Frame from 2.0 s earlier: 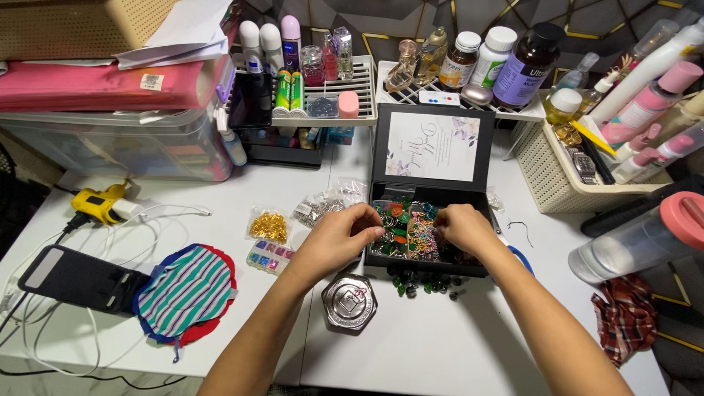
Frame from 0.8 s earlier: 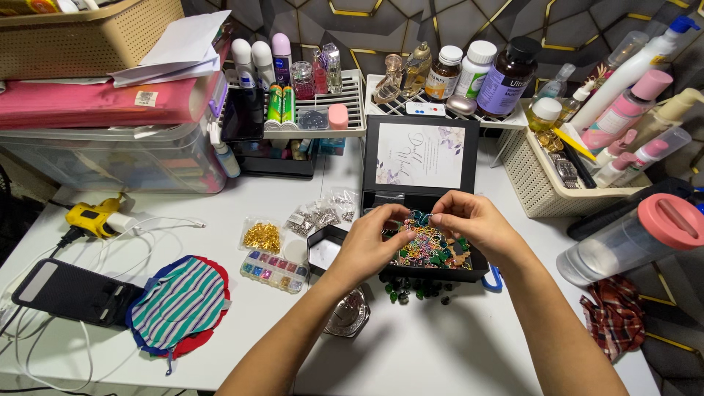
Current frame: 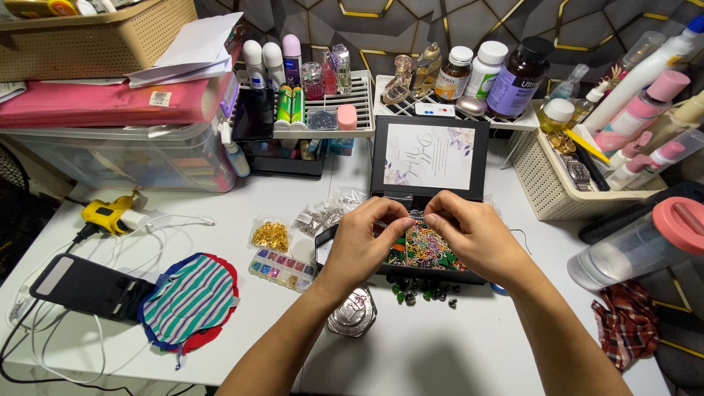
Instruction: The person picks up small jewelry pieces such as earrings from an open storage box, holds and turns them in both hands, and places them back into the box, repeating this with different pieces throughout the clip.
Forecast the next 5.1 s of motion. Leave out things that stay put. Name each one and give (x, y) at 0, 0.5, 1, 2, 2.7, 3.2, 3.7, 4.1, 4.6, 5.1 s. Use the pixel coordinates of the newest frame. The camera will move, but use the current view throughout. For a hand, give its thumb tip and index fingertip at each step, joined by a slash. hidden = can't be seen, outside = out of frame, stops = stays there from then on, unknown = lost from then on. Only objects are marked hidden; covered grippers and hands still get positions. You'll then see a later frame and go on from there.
small blue ball chain: (418, 219) (424, 234) (427, 233) (410, 237) (417, 234) (427, 223) (420, 225) (416, 253) (413, 234) (412, 223)
silver key ring: hidden hidden (378, 218) (402, 241) hidden hidden hidden hidden hidden hidden
left hand: (410, 222)/(406, 220) (393, 238)/(388, 229) (392, 217)/(387, 218) (409, 222)/(404, 234) (393, 222)/(395, 210) (411, 237)/(416, 219) (416, 234)/(414, 220) (410, 256)/(410, 252) (400, 239)/(396, 209) (399, 225)/(393, 202)
right hand: (428, 220)/(432, 220) (424, 237)/(428, 236) (429, 231)/(430, 230) (425, 238)/(419, 226) (439, 232)/(423, 224) (440, 208)/(422, 207) (432, 223)/(415, 214) (424, 254)/(425, 254) (426, 231)/(424, 236) (421, 226)/(417, 228)

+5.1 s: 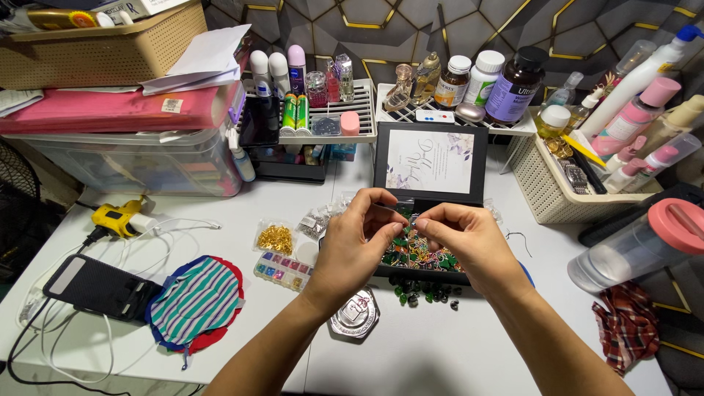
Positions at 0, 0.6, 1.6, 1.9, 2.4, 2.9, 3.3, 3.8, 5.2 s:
small blue ball chain: (411, 222) (404, 227) (402, 233) (398, 229) (394, 222) (395, 234) (385, 235) (377, 234) hidden
silver key ring: hidden hidden hidden (396, 240) (396, 234) (388, 234) (382, 243) (376, 238) hidden
left hand: (399, 224)/(394, 202) (397, 222)/(379, 210) (396, 225)/(397, 221) (392, 218)/(403, 213) (377, 209)/(382, 201) (382, 230)/(385, 234) (360, 210)/(367, 228) (373, 214)/(381, 221) (342, 295)/(338, 288)
right hand: (421, 226)/(417, 228) (407, 236)/(410, 231) (410, 237)/(410, 241) (406, 237)/(403, 234) (406, 245)/(398, 236) (412, 236)/(404, 226) (408, 243)/(399, 234) (412, 210)/(384, 228) (360, 294)/(361, 291)

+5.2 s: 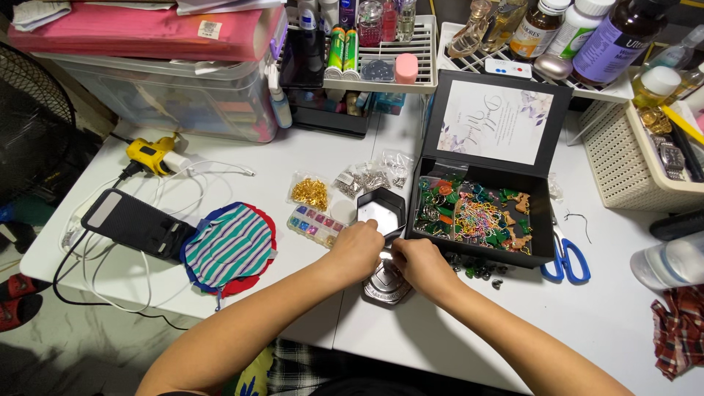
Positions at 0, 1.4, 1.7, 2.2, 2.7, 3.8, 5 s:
small pink ball chain: hidden hidden (496, 209) (486, 206) (479, 196) (497, 216) (514, 201)
left hand: (374, 256)/(370, 247) (418, 220)/(409, 217) (427, 226)/(418, 223) (485, 209)/(481, 204) (475, 191)/(462, 190) (428, 205)/(438, 200) (477, 192)/(470, 200)
right hand: (394, 257)/(396, 254) (479, 215)/(482, 214) (497, 208)/(497, 214) (493, 205)/(488, 207) (497, 197)/(486, 199) (503, 214)/(503, 211) (538, 207)/(533, 198)

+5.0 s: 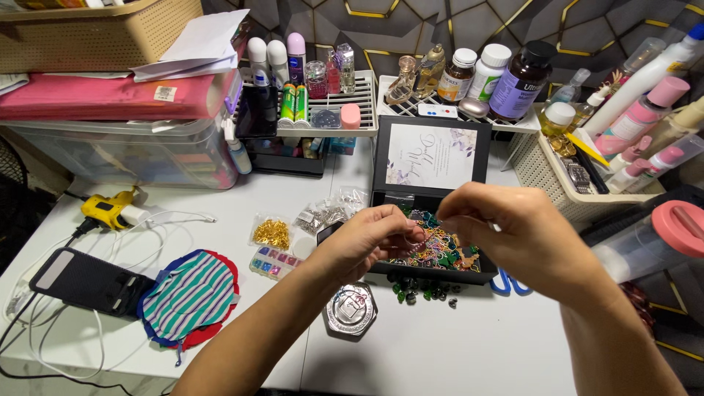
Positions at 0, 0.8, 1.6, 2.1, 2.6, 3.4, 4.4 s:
small pink ball chain: (433, 224) (420, 246) (422, 234) (428, 232) (422, 225) (409, 220) (418, 219)
silver key ring: (417, 239) (413, 255) hidden hidden hidden hidden hidden
left hand: (412, 220)/(408, 228) (414, 232)/(404, 242) (402, 230)/(410, 223) (426, 233)/(422, 208) (417, 222)/(408, 196) (409, 227)/(402, 202) (395, 220)/(390, 192)
right hand: (451, 228)/(448, 221) (437, 248)/(428, 236) (438, 233)/(437, 232) (440, 218)/(439, 220) (433, 226)/(424, 216) (417, 220)/(409, 219) (434, 207)/(424, 214)

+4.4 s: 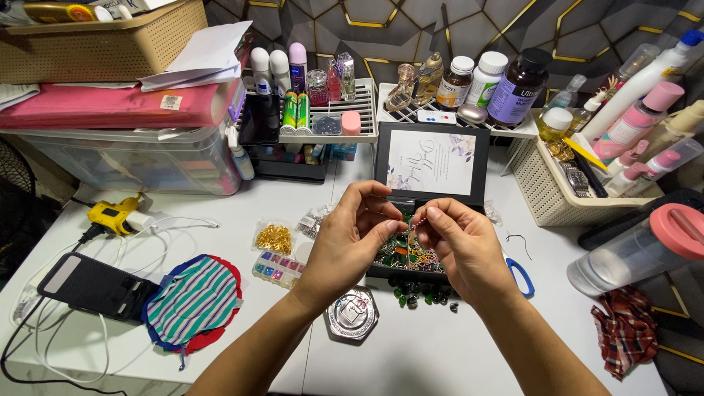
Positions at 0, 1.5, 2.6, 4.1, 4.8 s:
small pink ball chain: (418, 222) (408, 217) (408, 236) (351, 308) (354, 312)
silver key ring: hidden hidden (404, 246) (350, 315) hidden
left hand: (395, 223)/(390, 195) (402, 216)/(383, 210) (402, 224)/(383, 218) (352, 301)/(345, 300) (365, 263)/(360, 261)
right hand: (433, 210)/(423, 216) (418, 222)/(428, 210) (417, 242)/(428, 224) (392, 263)/(388, 262) (438, 246)/(436, 240)

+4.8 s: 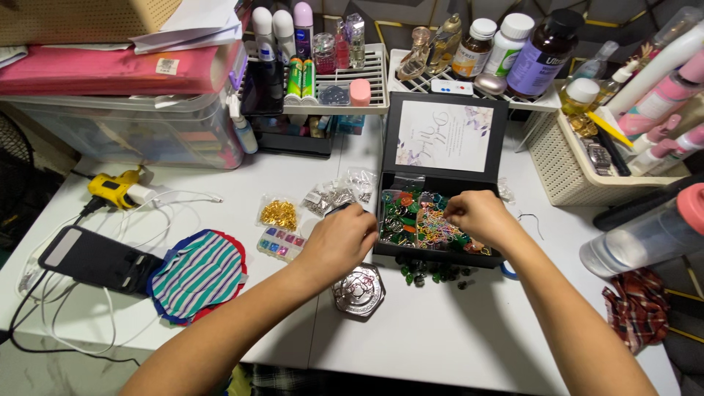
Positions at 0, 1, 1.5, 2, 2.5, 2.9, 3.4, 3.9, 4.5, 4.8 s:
thin metallic ball chain: hidden (460, 207) (438, 194) (434, 201) (430, 209) (427, 213) (433, 211) (456, 196) (448, 221) (440, 222)
silver key ring: hidden hidden hidden hidden hidden hidden (397, 200) (410, 206) (432, 243) (428, 240)
left hand: (374, 236)/(369, 234) (404, 223)/(400, 220) (436, 201)/(440, 205) (412, 217)/(416, 226) (388, 218)/(397, 210) (392, 219)/(393, 217) (394, 210)/(392, 206) (410, 205)/(407, 210) (427, 227)/(428, 230) (428, 222)/(427, 229)
right hand: (449, 220)/(447, 214) (462, 214)/(464, 212) (445, 193)/(443, 192) (432, 197)/(435, 195) (436, 207)/(431, 201) (430, 212)/(427, 204) (436, 207)/(433, 202) (465, 189)/(462, 183) (461, 218)/(460, 205) (450, 229)/(447, 220)

